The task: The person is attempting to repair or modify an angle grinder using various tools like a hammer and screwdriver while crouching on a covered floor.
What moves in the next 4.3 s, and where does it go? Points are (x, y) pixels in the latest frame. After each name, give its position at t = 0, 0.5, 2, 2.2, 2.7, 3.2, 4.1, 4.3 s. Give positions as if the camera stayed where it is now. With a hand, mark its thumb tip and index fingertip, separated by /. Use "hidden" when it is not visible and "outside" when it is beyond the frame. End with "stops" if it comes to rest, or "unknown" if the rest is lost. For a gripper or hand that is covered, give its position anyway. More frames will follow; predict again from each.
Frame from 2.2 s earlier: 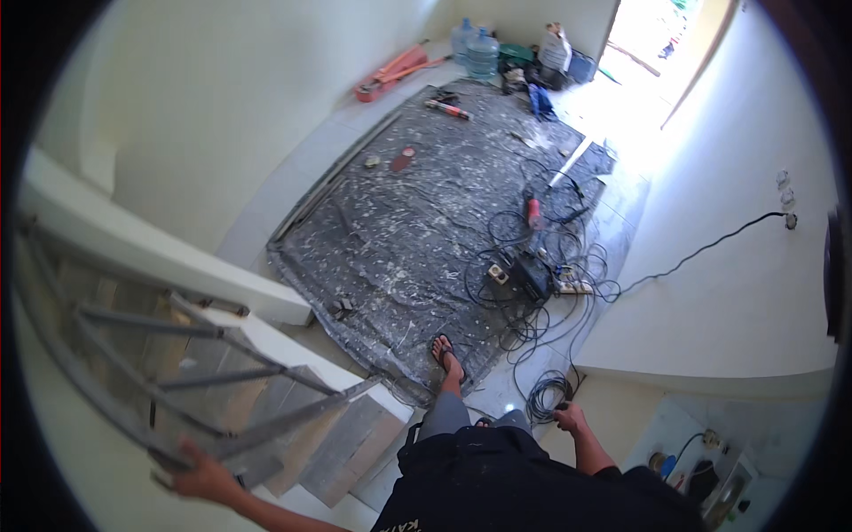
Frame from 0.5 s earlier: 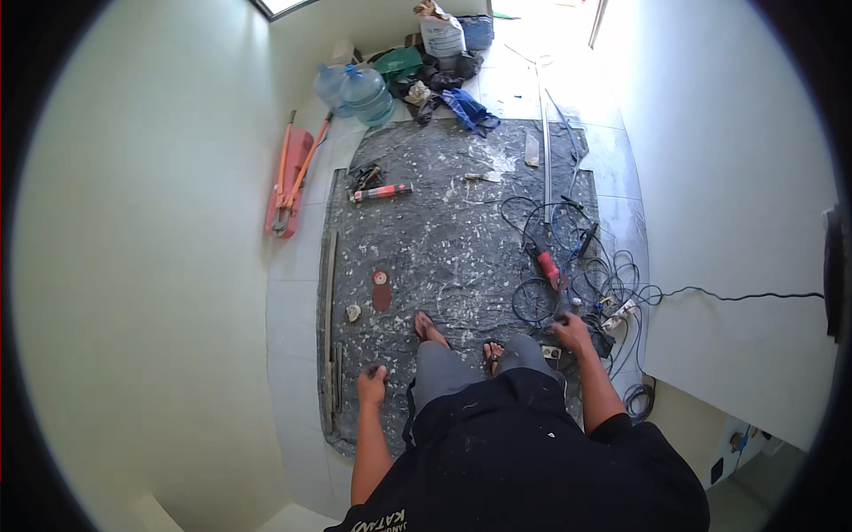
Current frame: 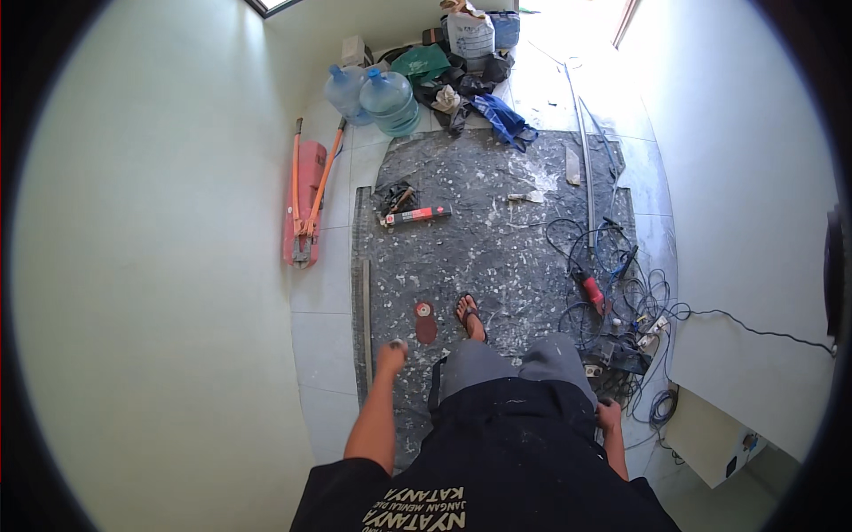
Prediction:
red angle grinder: (591, 291) (591, 291) (591, 291) (591, 291) (593, 296) (582, 285) (569, 232) (572, 214)
metal grinder lock nut: hidden hidden hidden hidden hidden hidden (587, 242) (594, 218)
left hand: (407, 345)/(401, 349) (427, 278)/(422, 282) (408, 216)/(403, 215) (412, 207)/(405, 198) (430, 184)/(421, 176) (466, 164)/(462, 158) (560, 235)/(565, 239) (567, 216)/(572, 219)
right hand: (597, 403)/(597, 402) (595, 362)/(596, 356) (554, 302)/(557, 305) (555, 293)/(557, 297) (601, 297)/(593, 312) (586, 285)/(588, 290) (561, 259)/(562, 264) (583, 296)/(586, 303)

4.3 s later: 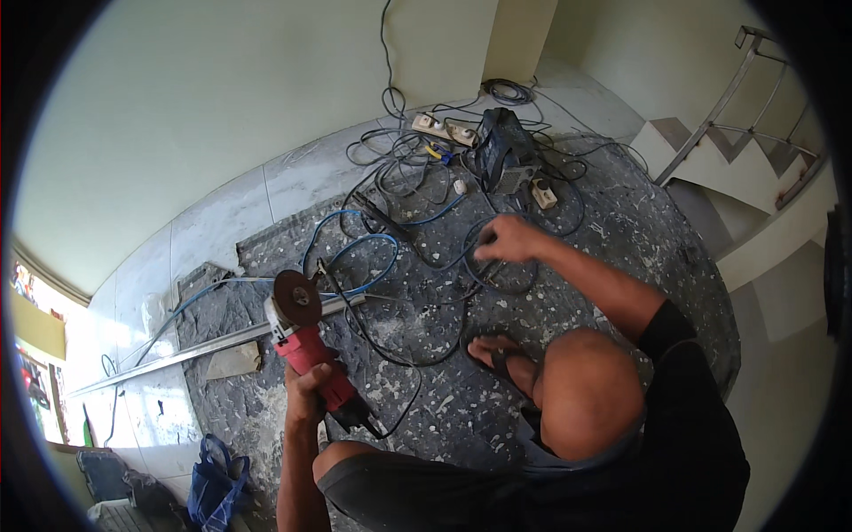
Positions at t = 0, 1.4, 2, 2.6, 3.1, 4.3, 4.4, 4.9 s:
red angle grinder: (313, 356) (297, 415) (323, 427) (360, 361) (400, 410) (415, 400) (412, 398) (412, 414)
left hand: (324, 369)/(323, 349) (324, 414)/(305, 417) (355, 417)/(323, 422) (394, 355)/(350, 352) (373, 410)/(369, 371) (397, 386)/(408, 375) (396, 385)/(402, 376) (385, 410)/(398, 380)
right hand: (478, 257)/(483, 247) (461, 143)/(463, 134) (453, 132)/(456, 124) (340, 282)/(321, 295) (388, 380)/(343, 365) (365, 356)/(369, 373) (361, 355)/(366, 373) (353, 374)/(366, 390)

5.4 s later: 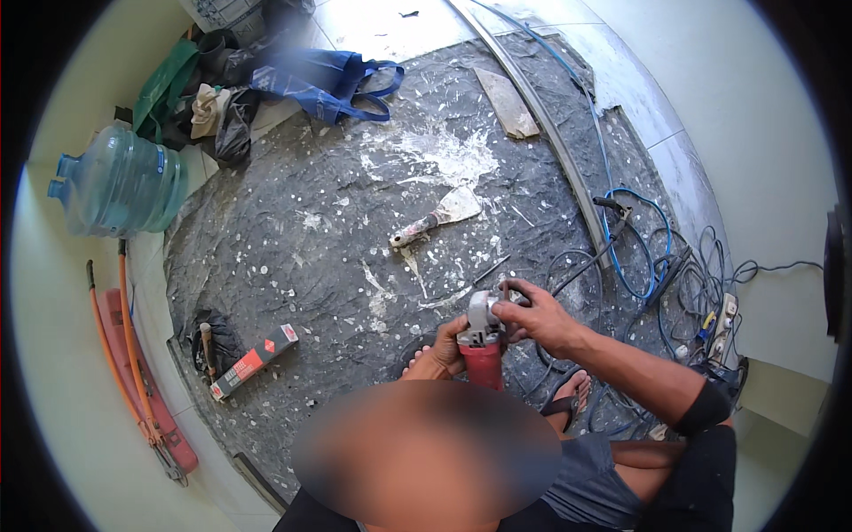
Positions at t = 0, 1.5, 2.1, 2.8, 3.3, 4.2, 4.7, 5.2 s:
red angle grinder: (483, 348) (435, 323) (409, 301) (417, 294) (427, 300) stops
hammer with orange-wrapped handle: (208, 350) (208, 350) (208, 350) (208, 350) (208, 350) (208, 350) (215, 345) (240, 299)
left hand: (462, 315)/(498, 317) (427, 311)/(418, 295) (408, 318)/(397, 296) (307, 306)/(300, 301) (393, 276)/(392, 272) (399, 278)/(394, 274) (222, 344)/(206, 339) (257, 285)/(254, 273)
right hand: (495, 303)/(499, 289) (389, 274)/(425, 246) (388, 289)/(414, 254) (394, 298)/(422, 261) (426, 289)/(436, 260) (412, 275)/(408, 259) stops

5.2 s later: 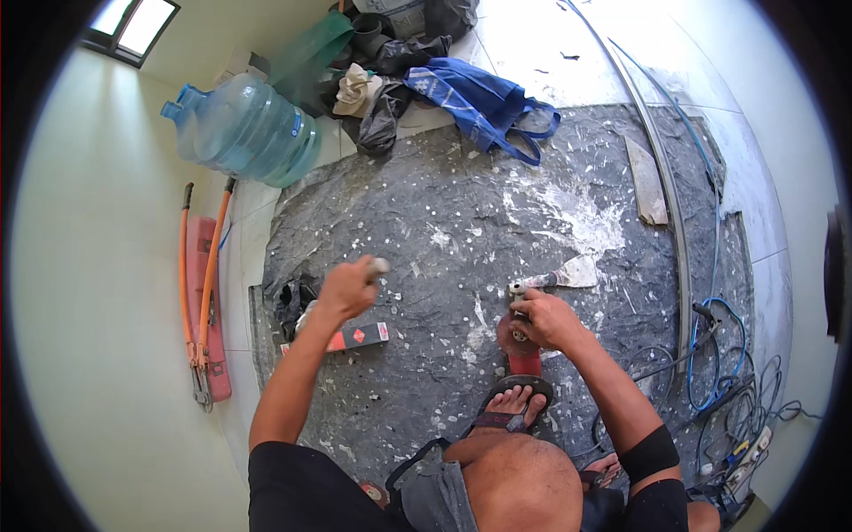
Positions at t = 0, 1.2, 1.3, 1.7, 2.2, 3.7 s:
hammer with orange-wrapped handle: (349, 287) (474, 256) stops
left hand: (371, 281)/(371, 269) (505, 301)/(506, 295) (504, 305)/(505, 300) (505, 313)/(505, 298) (506, 312)/(511, 306) (516, 323)/(512, 321)
right hand: (514, 327)/(514, 310) (509, 325)/(507, 311) (508, 324)/(508, 310) (521, 304)/(526, 290) (517, 301)/(515, 301) (504, 273)/(513, 254)

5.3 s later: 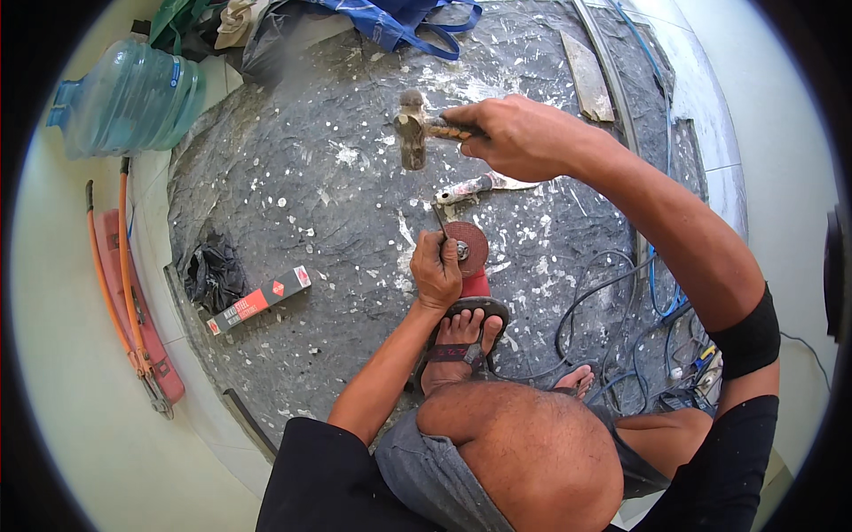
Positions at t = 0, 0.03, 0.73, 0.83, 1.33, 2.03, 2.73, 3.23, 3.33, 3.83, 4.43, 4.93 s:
red angle grinder: (470, 269) (470, 269) (470, 269) (470, 269) (470, 269) (456, 263) (456, 266) (458, 266) (457, 265) (450, 269) (549, 271) (587, 239)
hammer with orange-wrapped handle: (437, 130) (437, 134) (441, 170) (439, 163) (551, 195) (562, 234) stops
short thin metal rod: (439, 221) (440, 222) (434, 226) (433, 226) (417, 267) hidden hidden hidden hidden hidden hidden hidden
left hand: (451, 239)/(447, 240) (451, 239)/(447, 240) (449, 242)/(446, 244) (450, 242)/(447, 244) (433, 269)/(436, 273) (433, 214)/(450, 233) (433, 223)/(439, 231) (426, 224)/(433, 235) (423, 223)/(439, 237) (396, 218)/(435, 228) (540, 273)/(515, 222) (556, 256)/(552, 209)
right hand: (471, 155)/(456, 141) (470, 151)/(455, 136) (474, 180)/(455, 158) (474, 183)/(456, 159) (545, 205)/(557, 190) (447, 275)/(468, 219) (453, 277)/(460, 211) (453, 273)/(467, 209) (454, 275)/(471, 213) (450, 272)/(459, 215) (542, 250)/(581, 206) (614, 233)/(602, 198)

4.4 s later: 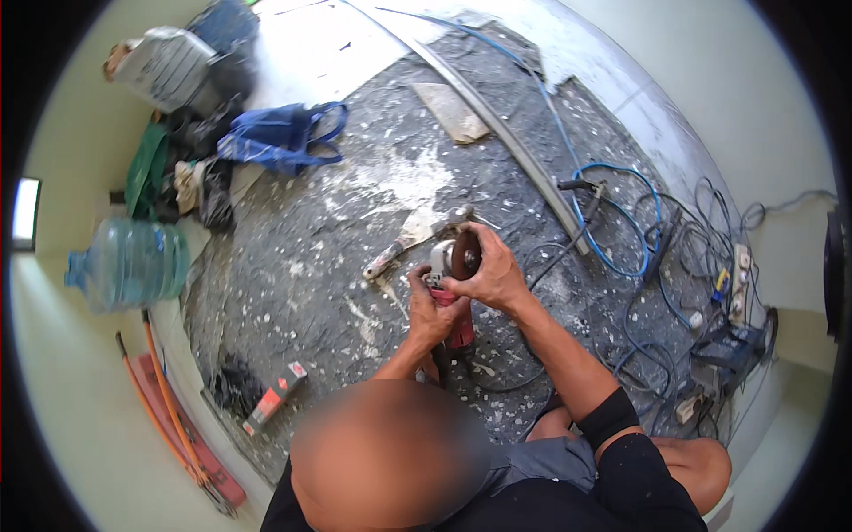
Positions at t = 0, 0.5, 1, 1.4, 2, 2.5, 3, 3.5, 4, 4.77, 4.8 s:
red angle grinder: (450, 295) (445, 255) (442, 264) (436, 276) (412, 286) (378, 311) (335, 365) (423, 298) (442, 315) stops
metal grinder lock nut: hidden hidden hidden hidden (412, 236) (430, 233) hidden hidden hidden hidden hidden
left hand: (470, 300)/(433, 267) (467, 279)/(437, 243) (470, 292)/(429, 250) (460, 304)/(424, 261) (429, 302)/(396, 256) (390, 316)/(362, 283) (348, 365)/(305, 351) (450, 303)/(407, 272) (466, 318)/(427, 291) (455, 320)/(431, 289) (454, 320)/(430, 289)
right hand: (448, 280)/(469, 227) (474, 236)/(474, 210) (469, 223)/(460, 218) (463, 238)/(453, 238) (425, 251)/(432, 228) (427, 253)/(426, 244) (359, 330)/(367, 324) (427, 245)/(452, 232) (432, 280)/(468, 265) (495, 237)/(503, 230) (490, 237)/(497, 228)

